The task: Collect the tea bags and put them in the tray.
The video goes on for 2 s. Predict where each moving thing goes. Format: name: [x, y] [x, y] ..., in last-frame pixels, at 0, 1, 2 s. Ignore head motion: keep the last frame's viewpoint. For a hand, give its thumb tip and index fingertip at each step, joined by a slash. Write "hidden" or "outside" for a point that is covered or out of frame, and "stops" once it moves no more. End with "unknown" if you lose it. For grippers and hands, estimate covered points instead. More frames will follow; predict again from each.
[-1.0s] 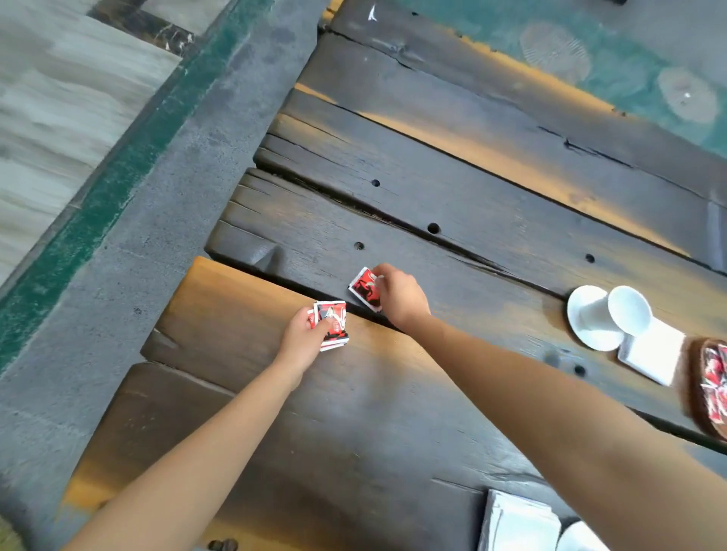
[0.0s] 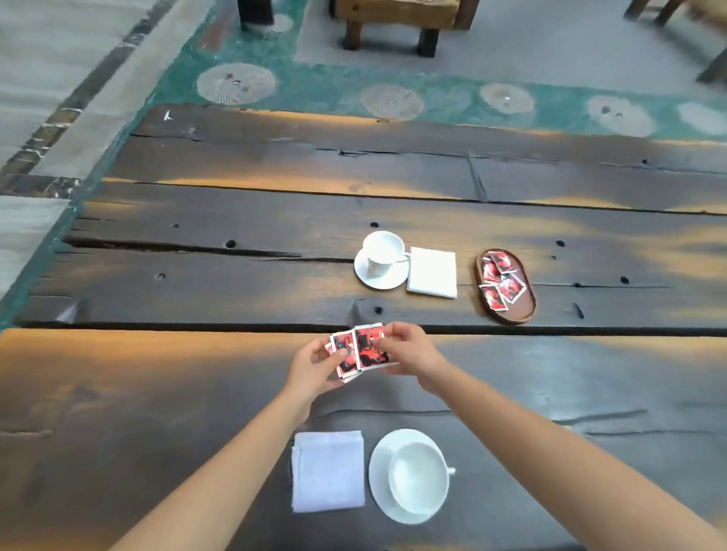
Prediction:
stack of red tea bags: [344, 354] [513, 291] [507, 295]
red and black tea bag: [371, 345] [528, 293] [521, 295]
left hand: [346, 351]/[343, 341] [516, 290]/[514, 284] [509, 297]/[507, 279]
right hand: [373, 342]/[376, 339] [532, 291]/[529, 290] [530, 296]/[528, 293]

